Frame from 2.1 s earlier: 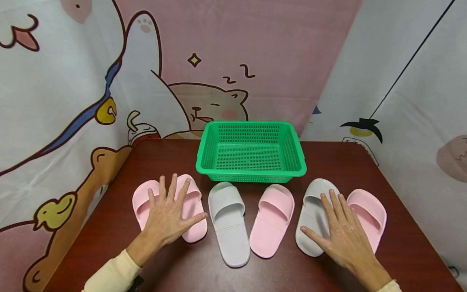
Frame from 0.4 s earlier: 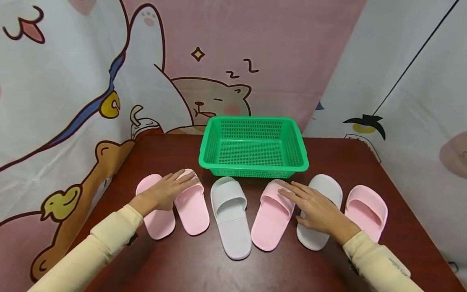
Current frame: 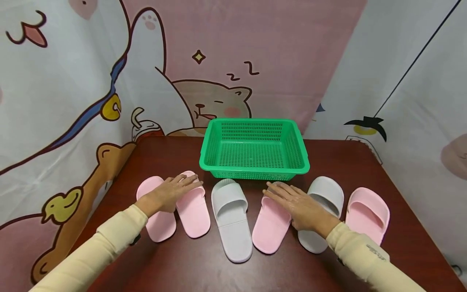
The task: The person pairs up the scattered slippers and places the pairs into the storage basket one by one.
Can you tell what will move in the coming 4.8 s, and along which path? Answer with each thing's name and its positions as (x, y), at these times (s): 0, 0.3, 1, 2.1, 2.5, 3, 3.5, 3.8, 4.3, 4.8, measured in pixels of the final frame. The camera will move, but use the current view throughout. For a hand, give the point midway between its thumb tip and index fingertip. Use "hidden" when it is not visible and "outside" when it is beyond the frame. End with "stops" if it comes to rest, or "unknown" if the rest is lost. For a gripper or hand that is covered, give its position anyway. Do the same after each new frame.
pink slipper: (193, 205) (193, 205) (193, 204) (205, 209) (206, 209) (216, 205) (223, 204) (226, 205) (235, 205) (233, 204)
pink slipper: (273, 218) (273, 218) (273, 216) (270, 213) (266, 211) (264, 208) (259, 204) (255, 204) (254, 204) (251, 202)
left hand: (192, 195) (193, 195) (194, 194) (201, 198) (201, 201) (208, 200) (218, 202) (225, 203) (232, 201) (234, 200)
right hand: (285, 204) (284, 204) (285, 206) (289, 210) (287, 210) (284, 207) (281, 203) (278, 204) (271, 204) (269, 203)

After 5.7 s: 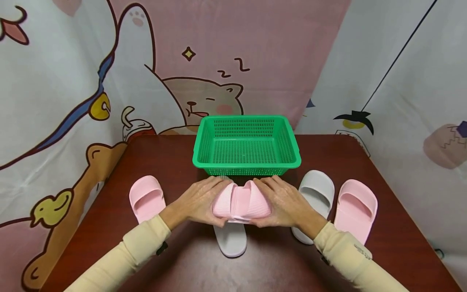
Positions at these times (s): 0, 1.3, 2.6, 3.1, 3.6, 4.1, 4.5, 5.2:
pink slipper: (231, 204) (235, 206) (234, 209) (233, 208) (231, 206) (232, 201) (233, 196) (234, 172)
pink slipper: (245, 200) (249, 202) (251, 203) (249, 201) (248, 200) (249, 194) (250, 189) (251, 166)
left hand: (235, 202) (242, 204) (237, 205) (235, 204) (234, 203) (235, 199) (235, 195) (237, 170)
right hand: (258, 202) (256, 203) (270, 174) (284, 163) (297, 156) unknown

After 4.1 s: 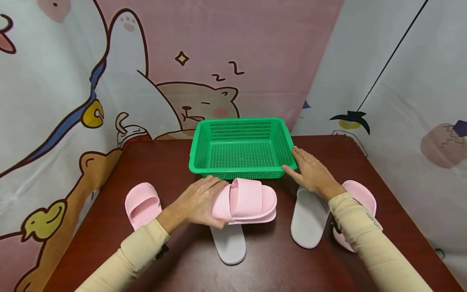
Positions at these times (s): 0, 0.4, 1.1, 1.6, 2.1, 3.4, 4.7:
pink slipper: (229, 207) (230, 202) (230, 178) (230, 164) (231, 154) (238, 158) (238, 161)
pink slipper: (247, 199) (248, 194) (248, 170) (246, 155) (245, 145) (251, 154) (251, 158)
left hand: (232, 205) (233, 200) (234, 175) (235, 161) (236, 152) (242, 156) (242, 154)

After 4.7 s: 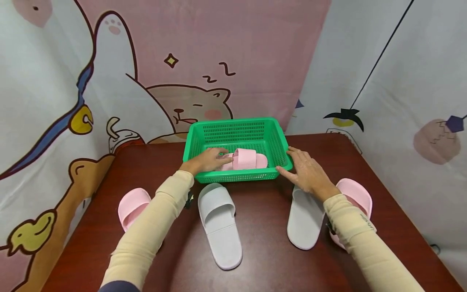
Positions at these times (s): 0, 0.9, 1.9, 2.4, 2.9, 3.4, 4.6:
light gray slipper: (220, 225) (220, 225) (220, 225) (220, 225) (220, 225) (221, 224) (238, 219)
light gray slipper: (306, 210) (306, 210) (306, 210) (306, 210) (306, 210) (300, 210) (273, 207)
left hand: (235, 155) (231, 147) (225, 197) (216, 205) (221, 206) (220, 205) (223, 209)
right hand: (288, 160) (286, 163) (308, 198) (313, 197) (312, 199) (310, 202) (292, 203)

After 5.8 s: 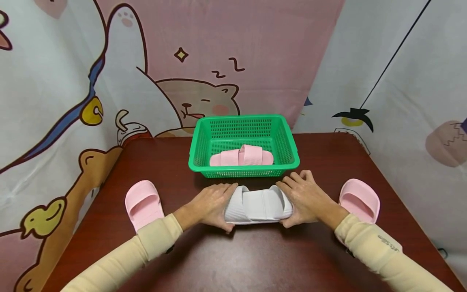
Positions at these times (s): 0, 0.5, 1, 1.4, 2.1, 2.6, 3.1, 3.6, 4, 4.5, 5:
light gray slipper: (248, 209) (249, 210) (250, 213) (250, 214) (250, 219) (245, 212) (242, 212) (240, 210) (237, 208) (229, 193) (229, 170)
light gray slipper: (263, 204) (263, 205) (264, 206) (264, 207) (265, 211) (262, 203) (261, 204) (259, 202) (256, 199) (249, 184) (248, 160)
left hand: (240, 205) (243, 207) (247, 210) (249, 212) (250, 216) (247, 210) (242, 210) (238, 209) (236, 207) (227, 190) (229, 168)
right hand: (284, 203) (278, 205) (274, 208) (272, 210) (266, 214) (265, 203) (268, 186) (281, 167) (295, 157) stops

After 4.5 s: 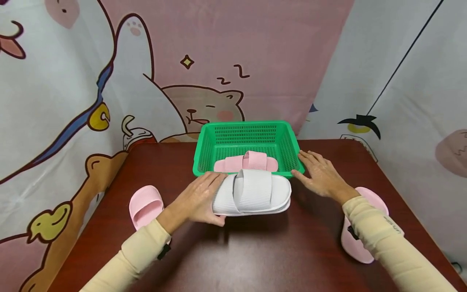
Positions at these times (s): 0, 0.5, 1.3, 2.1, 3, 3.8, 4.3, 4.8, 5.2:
light gray slipper: (233, 200) (233, 176) (238, 144) (234, 140) (241, 143) (243, 143) (242, 144) stops
light gray slipper: (253, 191) (253, 167) (254, 136) (250, 134) (257, 140) stops
left hand: (231, 197) (233, 174) (239, 143) (236, 139) (245, 137) (248, 140) (247, 143) (241, 146) (239, 150)

